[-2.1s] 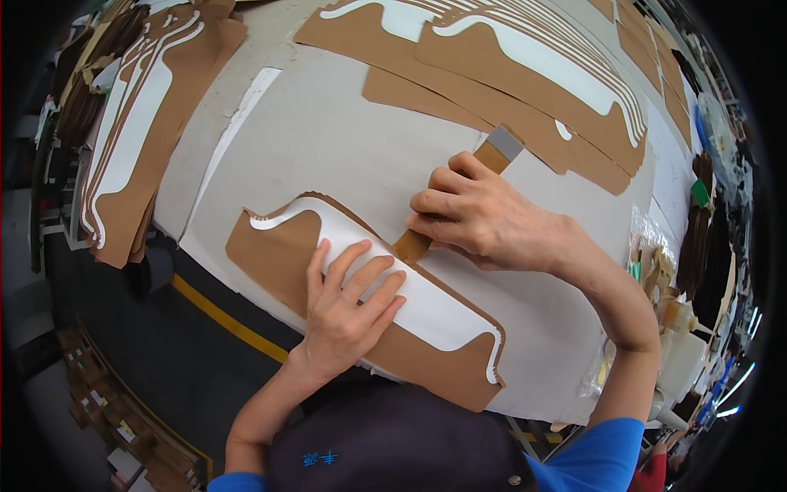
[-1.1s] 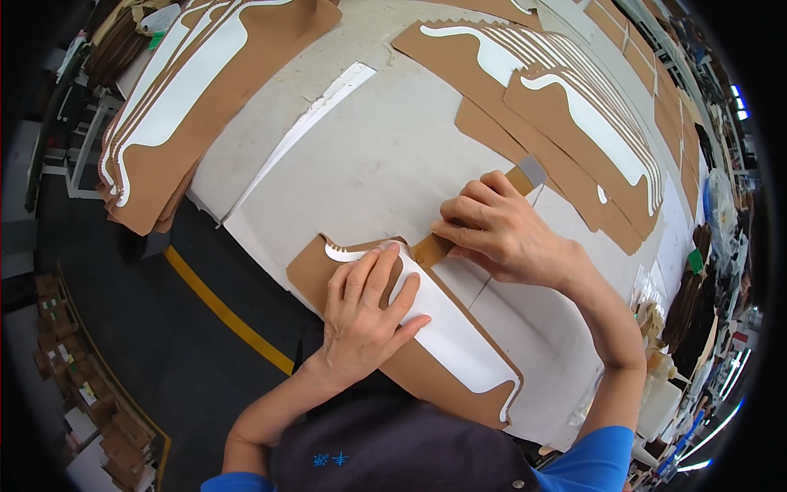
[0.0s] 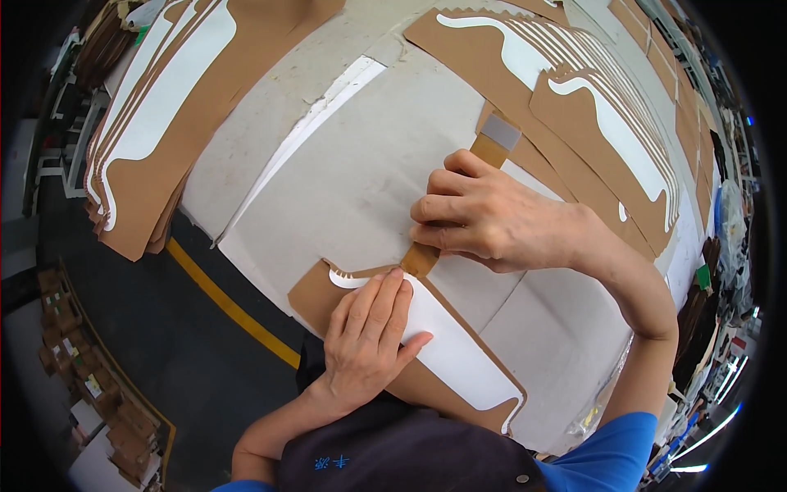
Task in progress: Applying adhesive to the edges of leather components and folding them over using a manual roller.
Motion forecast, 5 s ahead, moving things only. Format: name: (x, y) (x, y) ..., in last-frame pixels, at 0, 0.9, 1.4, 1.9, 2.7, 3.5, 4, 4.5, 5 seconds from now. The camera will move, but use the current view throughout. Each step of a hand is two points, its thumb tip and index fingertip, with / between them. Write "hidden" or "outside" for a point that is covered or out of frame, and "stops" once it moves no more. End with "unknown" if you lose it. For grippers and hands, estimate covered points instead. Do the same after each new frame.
bamboo folding tool with grey taped end: (461, 194) (392, 183) (520, 255) (551, 360) (551, 359) (549, 359) (580, 347) (584, 346) (589, 346)
brown leather panel with white lining: (412, 344) (410, 347) (416, 350) (430, 364) (436, 377) (440, 380) (429, 369) (181, 84) (185, 78)
left hand: (426, 331)/(405, 286) (402, 328)/(393, 299) (366, 304)/(374, 275) (375, 309)/(384, 268) (384, 301)/(376, 268) (356, 294)/(357, 267) (427, 321)/(419, 302) (120, 107)/(117, 105) (513, 158)/(514, 146)
right hand: (451, 240)/(442, 237) (405, 249)/(418, 245) (490, 276)/(486, 236) (533, 364)/(546, 341) (532, 361)/(550, 339) (533, 359)/(552, 339) (573, 348)/(585, 333) (591, 302)/(601, 291) (559, 153)/(559, 150)

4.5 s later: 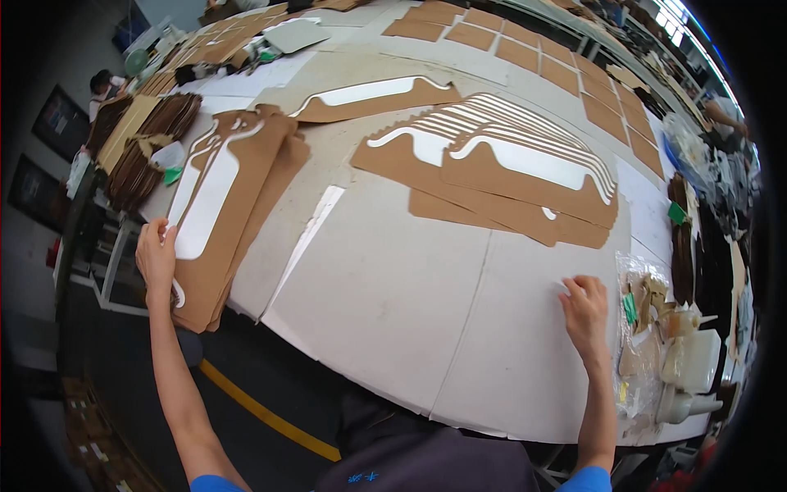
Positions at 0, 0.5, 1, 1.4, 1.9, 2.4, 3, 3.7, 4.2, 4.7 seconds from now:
brown leather panel with white lining: (531, 176) (534, 179) (666, 189) (581, 276) (450, 322) (469, 356) (480, 361) (488, 358) (473, 361) (473, 353)
left hand: (176, 227)/(172, 225) (450, 219)/(448, 210) (497, 205)/(486, 171) (494, 226)/(501, 276) (409, 308)/(415, 298) (529, 342)/(530, 334) (525, 343)/(532, 342) (518, 339)/(535, 340) (520, 330)/(528, 326) (357, 324)/(357, 299)
right hand: (564, 296)/(567, 283) (494, 201)/(493, 198) (720, 207)/(717, 195) (566, 314)/(561, 309) (542, 322)/(544, 300) (540, 355)/(541, 345) (540, 352)/(540, 350) (541, 371)/(541, 355) (534, 362)/(534, 335) (550, 365)/(550, 341)

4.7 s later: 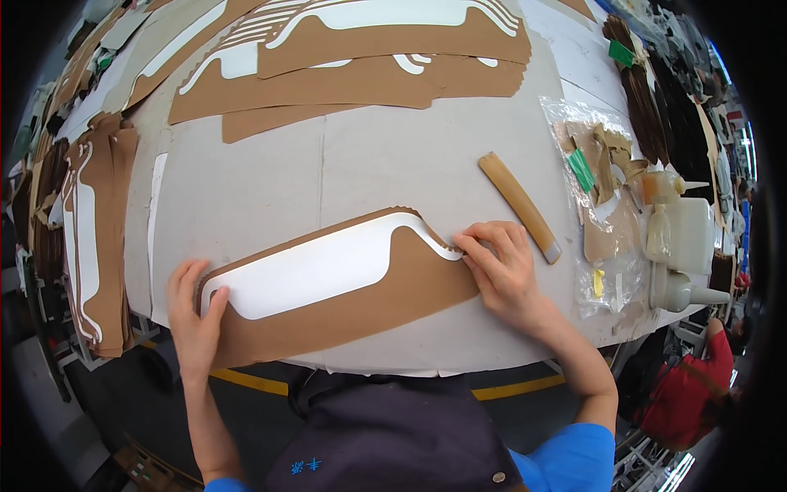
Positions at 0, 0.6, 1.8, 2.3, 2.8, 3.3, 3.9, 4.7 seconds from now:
brown leather panel with white lining: (338, 287) (318, 306) (298, 294) (293, 293) (289, 290) (293, 292) (300, 286) (327, 272)
left hand: (220, 290)/(207, 264) (225, 290)/(220, 289) (230, 289)/(211, 274) (234, 292)/(214, 270) (227, 292)/(206, 274) (225, 291)/(205, 270) (225, 290)/(213, 270) (187, 266)/(185, 258)
right hand: (477, 266)/(462, 236) (436, 268)/(418, 250) (236, 254)/(232, 252) (243, 253)/(229, 259) (253, 259)/(225, 266) (252, 273)/(221, 268) (270, 237)/(230, 258) (520, 228)/(521, 199)

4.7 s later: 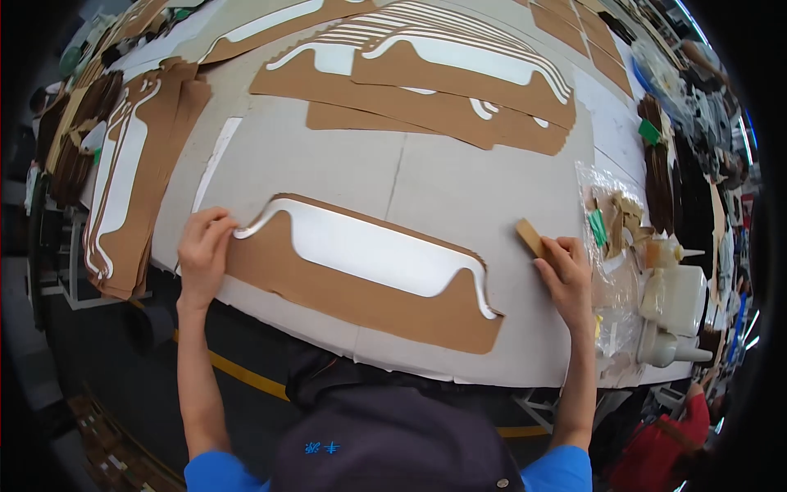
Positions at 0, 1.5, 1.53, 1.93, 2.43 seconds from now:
bamboo folding tool with grey taped end: (544, 255) (510, 307) (511, 307) (511, 291) (506, 273)
brown leather panel with white lining: (363, 271) (339, 280) stops
left hand: (227, 231)/(228, 223) (421, 335)/(433, 307) (421, 335)/(433, 306) stops
right hand: (539, 266)/(544, 241) (479, 335)/(475, 303) (479, 334)/(475, 303) (481, 322)/(479, 303) (478, 312)/(466, 291)

